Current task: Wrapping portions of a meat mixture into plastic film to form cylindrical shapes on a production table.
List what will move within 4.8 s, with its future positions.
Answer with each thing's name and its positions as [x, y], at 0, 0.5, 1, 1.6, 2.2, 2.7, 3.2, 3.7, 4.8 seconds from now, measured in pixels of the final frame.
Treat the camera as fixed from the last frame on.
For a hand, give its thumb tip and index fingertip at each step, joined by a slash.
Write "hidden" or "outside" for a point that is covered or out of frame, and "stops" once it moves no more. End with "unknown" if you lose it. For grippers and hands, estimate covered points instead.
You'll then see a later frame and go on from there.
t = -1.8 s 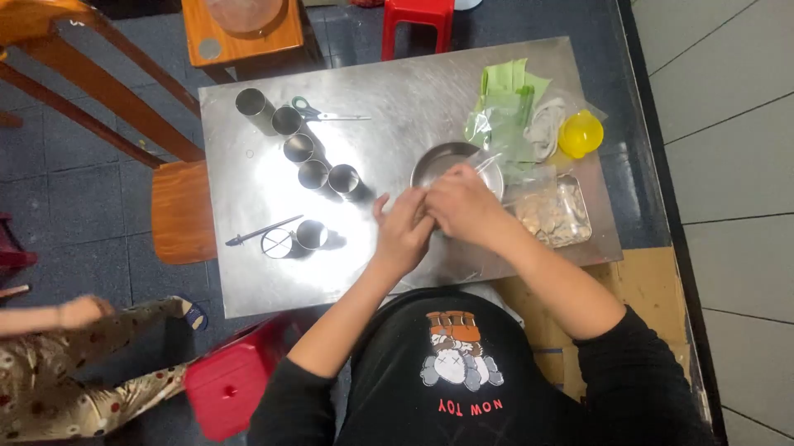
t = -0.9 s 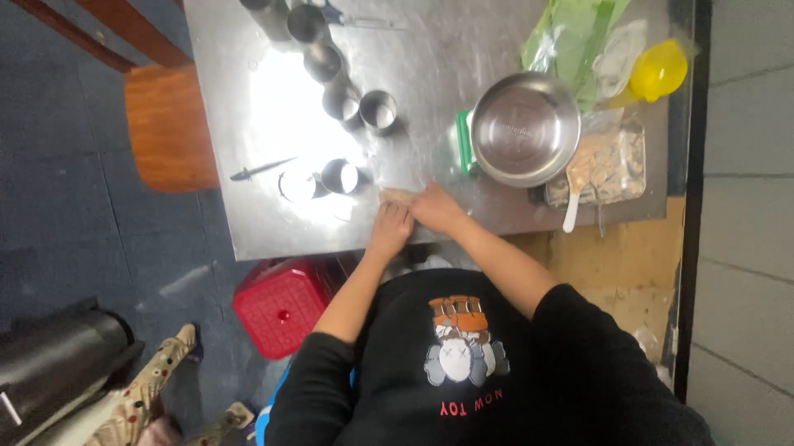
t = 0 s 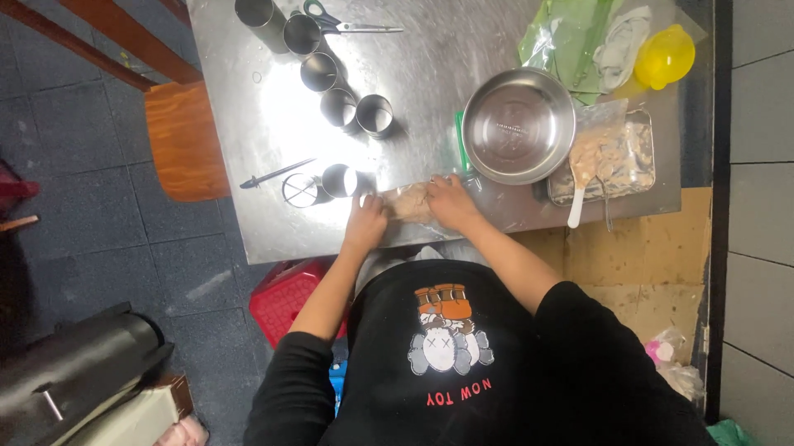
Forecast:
meat roll in clear plastic film: [408, 202] [412, 212] [412, 208] [407, 214] [410, 213] [407, 210] [423, 214] [426, 212] [413, 216]
left hand: [383, 214]/[384, 210] [387, 234]/[388, 235] [368, 248]/[369, 226] [331, 255]/[335, 238] [358, 222]/[346, 211] [339, 217]/[344, 220] [412, 215]/[413, 191] [414, 216]/[414, 217] [407, 222]/[409, 220]
right hand: [431, 211]/[431, 202] [439, 214]/[441, 214] [443, 202]/[441, 199] [438, 210]/[445, 209] [446, 211]/[448, 215] [432, 200]/[434, 202] [434, 208]/[437, 209] [438, 211]/[440, 214] [419, 219]/[425, 220]

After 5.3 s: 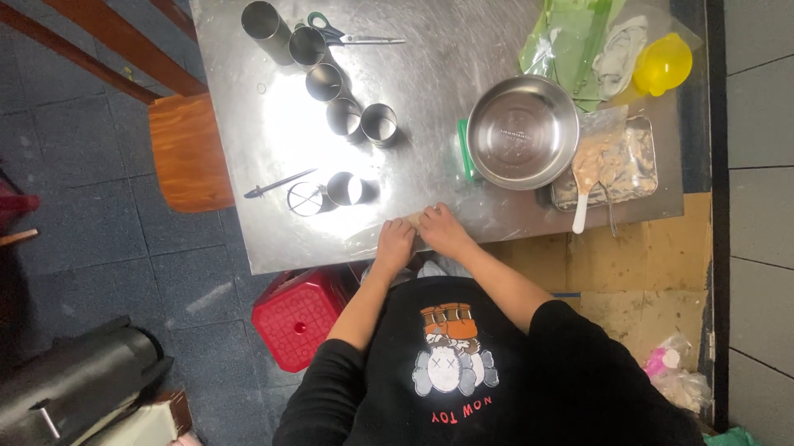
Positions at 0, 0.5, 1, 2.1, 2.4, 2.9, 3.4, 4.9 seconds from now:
meat roll in clear plastic film: [416, 223] [413, 227] [420, 229] [416, 230] [413, 230] [415, 230] [403, 229] [419, 239]
dark red plastic stool: [299, 321] [299, 321] [299, 321] [299, 321] [299, 321] [301, 320] [371, 338] hidden
left hand: [410, 239]/[412, 235] [409, 244]/[410, 239] [409, 237]/[407, 238] [263, 316]/[270, 329] [322, 346]/[304, 351] [295, 324]/[254, 322] [401, 365]/[383, 355] [386, 239]/[382, 238]
right hand: [421, 230]/[425, 229] [416, 236]/[421, 238] [433, 231]/[436, 231] [448, 232]/[447, 230] [442, 230]/[444, 230] [435, 230]/[439, 230] [426, 229]/[425, 227] [449, 231]/[453, 229]

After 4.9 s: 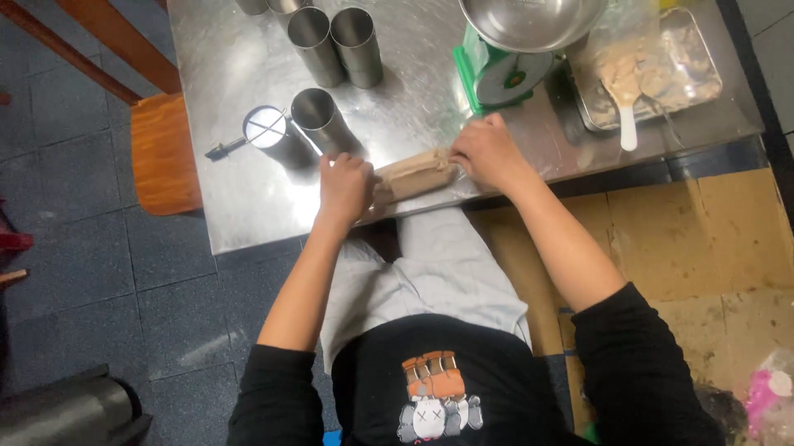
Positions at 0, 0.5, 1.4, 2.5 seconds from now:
meat roll in clear plastic film: [413, 176] [392, 182] [383, 166] [391, 194]
left hand: [371, 181]/[367, 179] [334, 191]/[333, 190] [369, 202]/[355, 181] [341, 219]/[348, 208]
right hand: [452, 160]/[457, 155] [453, 166]/[461, 161] [445, 170]/[435, 144] [412, 173]/[425, 183]

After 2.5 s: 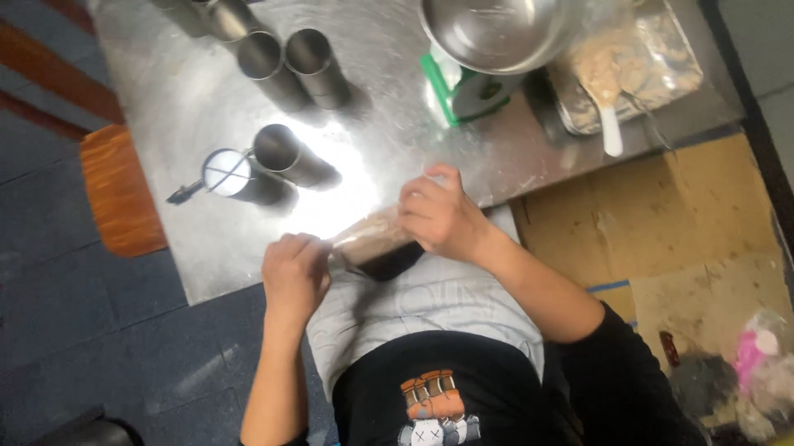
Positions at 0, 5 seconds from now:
right hand: [392, 219]/[407, 224] [324, 250]/[306, 235]

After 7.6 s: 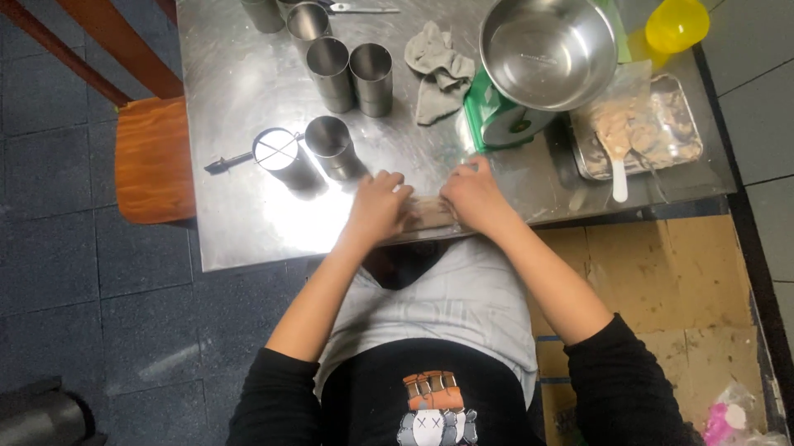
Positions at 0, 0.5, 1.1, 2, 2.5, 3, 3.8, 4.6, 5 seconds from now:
meat roll in clear plastic film: [427, 213] [409, 211] stops
left hand: [409, 216]/[408, 196] [314, 213]/[317, 211] [340, 226]/[324, 214] [330, 221]/[314, 225] [327, 219]/[323, 220] [331, 245]/[303, 206] [369, 236]/[370, 214] [386, 223]/[396, 202] [390, 220]/[392, 214]
right hand: [445, 201]/[447, 199] [450, 197]/[453, 192] [486, 224]/[492, 197] [493, 184]/[497, 182] [500, 185]/[502, 186] [504, 199]/[507, 189] [443, 203]/[448, 201] [418, 208]/[418, 200] [411, 207]/[424, 207]

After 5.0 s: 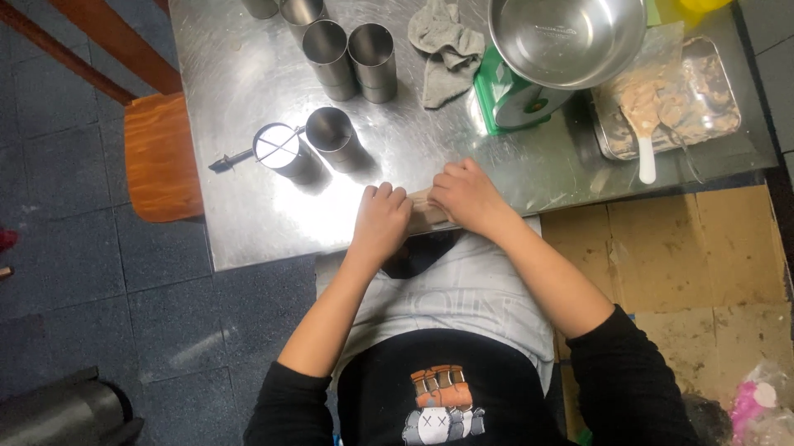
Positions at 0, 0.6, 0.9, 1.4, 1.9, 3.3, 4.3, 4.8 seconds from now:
meat roll in clear plastic film: [423, 209] [403, 214] [408, 214] [421, 208] [421, 207] [418, 200] stops
left hand: [403, 214]/[405, 208] [392, 219]/[390, 210] [388, 214]/[386, 215] [386, 221]/[382, 201] [401, 202]/[402, 201] [295, 205]/[290, 208] [340, 198]/[330, 195] [334, 197]/[327, 203]
right hand: [424, 201]/[438, 200] [405, 212]/[408, 205] [410, 203]/[423, 203] [447, 197]/[454, 191] [431, 198]/[435, 194] [539, 176]/[541, 172] [510, 168]/[505, 175] [514, 169]/[511, 174]

